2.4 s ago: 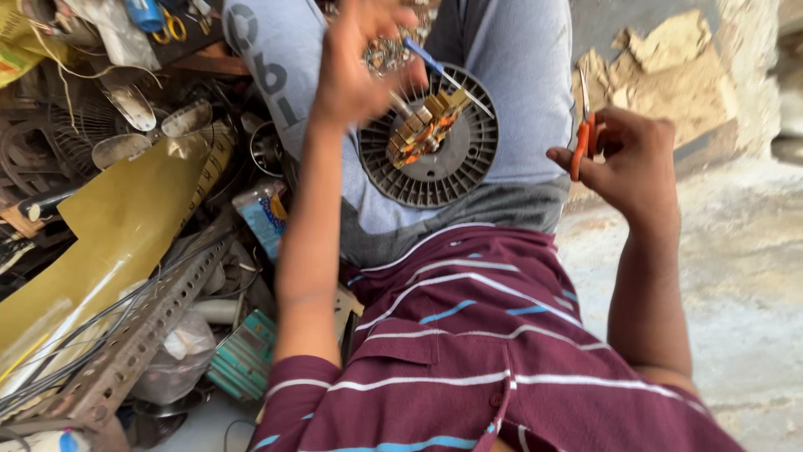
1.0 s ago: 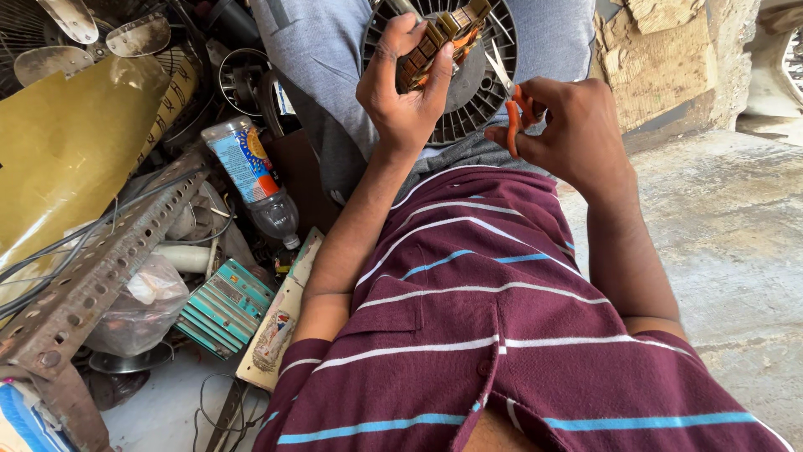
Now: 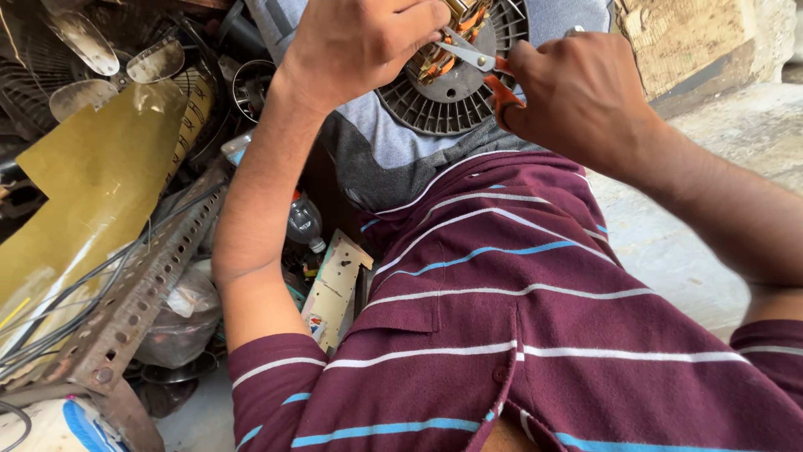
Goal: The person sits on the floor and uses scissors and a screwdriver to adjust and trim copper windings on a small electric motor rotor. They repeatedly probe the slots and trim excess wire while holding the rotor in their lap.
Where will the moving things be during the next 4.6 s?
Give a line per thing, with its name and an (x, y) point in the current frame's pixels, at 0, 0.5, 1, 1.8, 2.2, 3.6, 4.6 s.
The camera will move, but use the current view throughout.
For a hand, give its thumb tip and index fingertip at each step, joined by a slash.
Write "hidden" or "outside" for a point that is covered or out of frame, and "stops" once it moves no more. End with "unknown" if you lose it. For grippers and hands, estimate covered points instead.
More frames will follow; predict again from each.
copper-wound motor rotor with shaft: (452, 35) hidden hidden (448, 72) (448, 72) (437, 38) (442, 61)
orange-handled scissors: (491, 67) (486, 56) (513, 39) (564, 9) (572, 58) (458, 110) (442, 121)
right hand: (496, 85)/(525, 72) (513, 54)/(534, 61) (498, 73)/(507, 68) (548, 62)/(578, 31) (540, 95)/(576, 62) (490, 121)/(456, 142) (474, 118)/(444, 159)

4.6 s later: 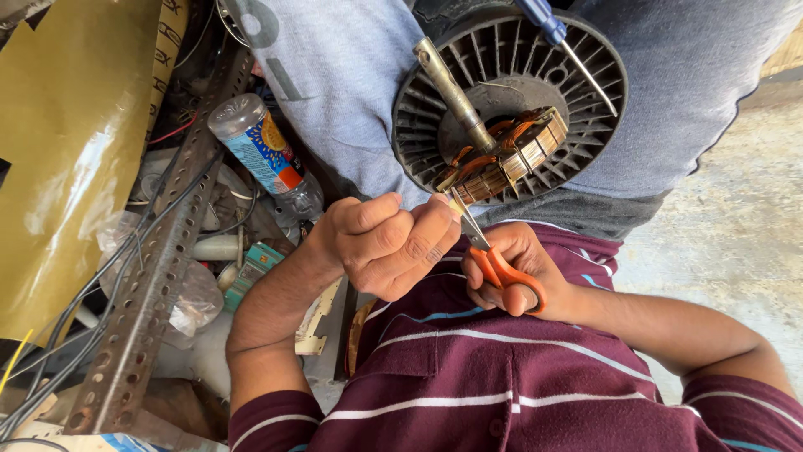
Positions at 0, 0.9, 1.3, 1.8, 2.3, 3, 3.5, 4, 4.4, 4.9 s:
copper-wound motor rotor with shaft: (504, 158) (512, 158) (500, 154) (500, 154) (500, 154) (494, 146) (489, 157) (520, 163) (512, 171) (516, 165)
orange-handled scissors: (492, 257) (493, 262) (496, 272) (569, 264) (601, 274) (589, 262) (558, 279) (525, 278) (522, 282) (523, 286)
left hand: (446, 217)/(454, 209) (453, 219)/(464, 209) (465, 258)/(455, 245) (477, 125)/(464, 81) (522, 271)/(507, 143) (507, 215)/(484, 185) (508, 235)/(460, 191) (482, 251)/(501, 248) (481, 245)/(492, 244) (486, 225)/(490, 231)
right hand: (533, 303)/(483, 287) (513, 310)/(486, 304) (529, 334)/(499, 309) (555, 317)/(543, 275) (578, 321)/(563, 276) (554, 306)/(550, 267) (557, 328)/(530, 286) (555, 328)/(506, 301) (554, 344)/(506, 316) (556, 343)/(506, 318)

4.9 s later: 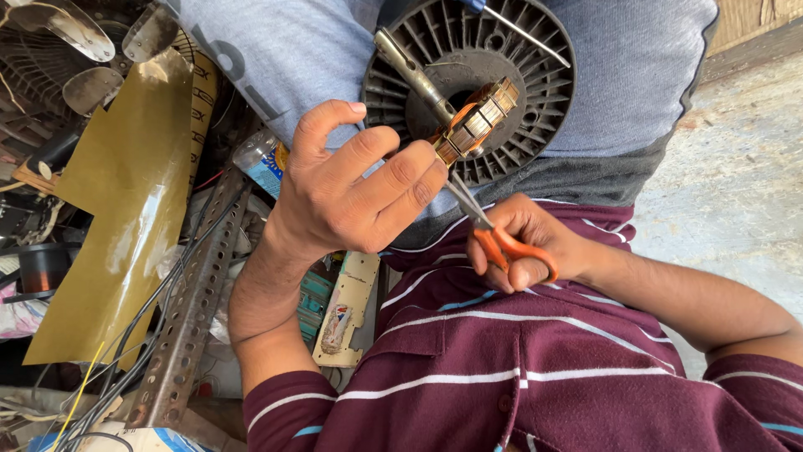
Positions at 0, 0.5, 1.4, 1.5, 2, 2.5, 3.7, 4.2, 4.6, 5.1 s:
copper-wound motor rotor with shaft: (474, 123) (473, 118) (469, 118) (469, 118) (466, 122) (471, 126) (452, 118) (449, 110) (440, 105) (435, 94)
orange-handled scissors: (492, 232) (486, 218) (484, 216) (484, 216) (484, 211) (477, 207) (522, 122) (503, 142) (500, 147) (496, 149)
right hand: (524, 279)/(486, 272) (527, 256)/(481, 256) (506, 256)/(485, 257) (506, 257)/(483, 257) (520, 241)/(485, 253) (516, 229)/(478, 248) (505, 155)/(543, 148) (512, 165)/(526, 154) (512, 171)/(525, 161) (507, 167)/(518, 155)

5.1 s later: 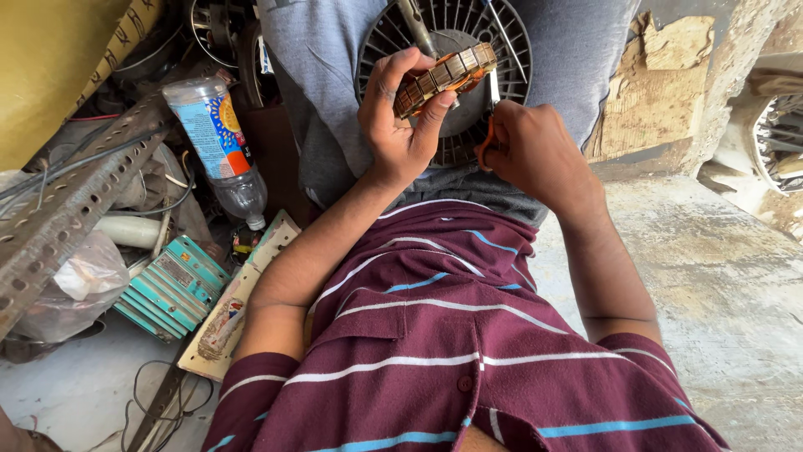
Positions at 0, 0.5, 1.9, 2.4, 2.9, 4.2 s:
copper-wound motor rotor with shaft: (444, 78) (450, 86) (450, 96) (445, 90) (381, 91) (357, 117)
left hand: (450, 94)/(419, 48) (460, 102)/(419, 50) (457, 88)/(430, 62) (449, 90)/(419, 57) (371, 107)/(343, 81) (321, 141)/(295, 124)
right hand: (492, 150)/(506, 137) (521, 88)/(524, 79) unknown

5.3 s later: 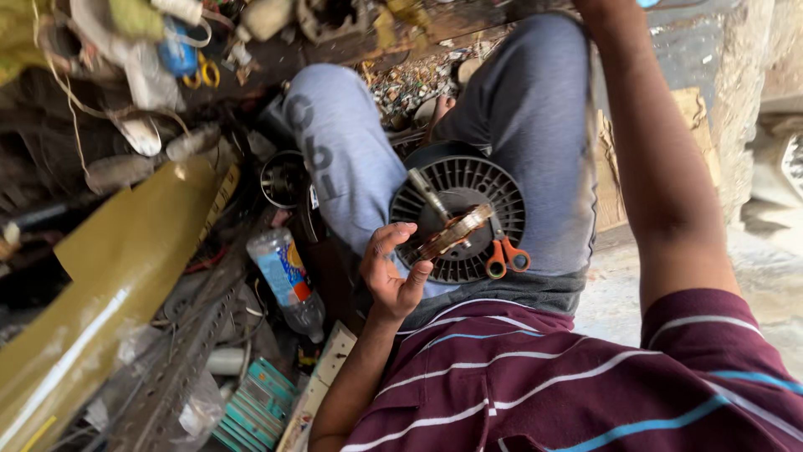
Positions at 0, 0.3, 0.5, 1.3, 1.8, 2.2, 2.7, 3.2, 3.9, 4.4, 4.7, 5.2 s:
copper-wound motor rotor with shaft: (453, 234) (461, 233) (461, 233) (438, 210) (443, 224) (442, 222) (444, 217) (445, 217) (443, 213) stops
small yellow-handled knife: hidden hidden hidden (563, 174) (512, 213) (476, 241) (477, 230) (469, 231) (454, 227) (457, 232) (450, 227) (453, 220)
left hand: (429, 262)/(404, 232) (420, 266)/(406, 226) (423, 268)/(410, 231) (448, 228)/(421, 205) (450, 231)/(432, 214) (451, 233)/(431, 210) (451, 228)/(430, 206) (451, 230)/(432, 204) (448, 223)/(430, 203) (445, 224)/(428, 203) (446, 227)/(428, 205) (445, 218)/(429, 201)

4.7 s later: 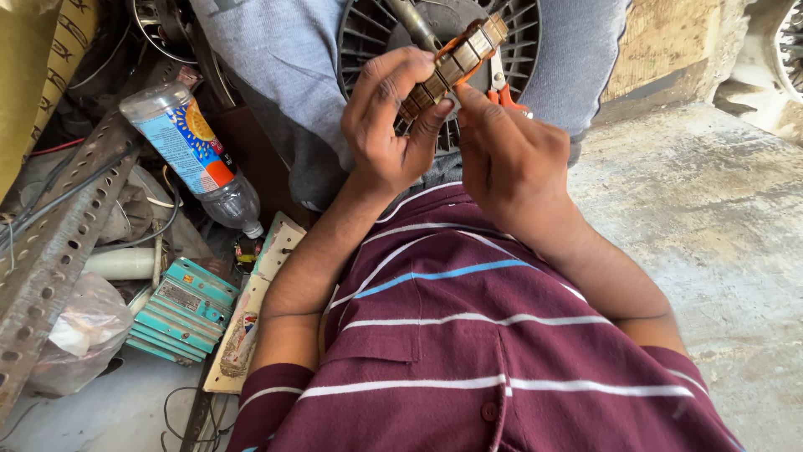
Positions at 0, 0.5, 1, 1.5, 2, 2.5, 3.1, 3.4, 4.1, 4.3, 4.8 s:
copper-wound motor rotor with shaft: (453, 68) (458, 60) (466, 54) (468, 56) (469, 68) (463, 74) (476, 66) (479, 69) (472, 72) (473, 75) (459, 75)
small yellow-handled knife: (458, 98) (463, 87) (524, 109) (512, 114) (485, 118) (464, 97) (484, 113) (494, 112) (487, 96) (496, 95) (474, 92)
left hand: (452, 98)/(428, 57) (451, 82)/(431, 50) (453, 88)/(430, 49) (457, 85)/(435, 51) (474, 95)/(446, 66) (470, 97)/(442, 65) (440, 73)/(441, 71) (451, 82)/(443, 76) (451, 77)/(443, 75) (453, 82)/(445, 80) (439, 83)/(431, 85)
right hand: (467, 114)/(462, 84) (465, 116)/(464, 77) (520, 110)/(519, 91) (511, 118)/(509, 98) (488, 121)/(488, 104) (473, 111)/(480, 86) (486, 121)/(491, 106) (495, 121)/(488, 103) (497, 119)/(494, 112) (494, 103)/(498, 101) (487, 103)/(491, 101)

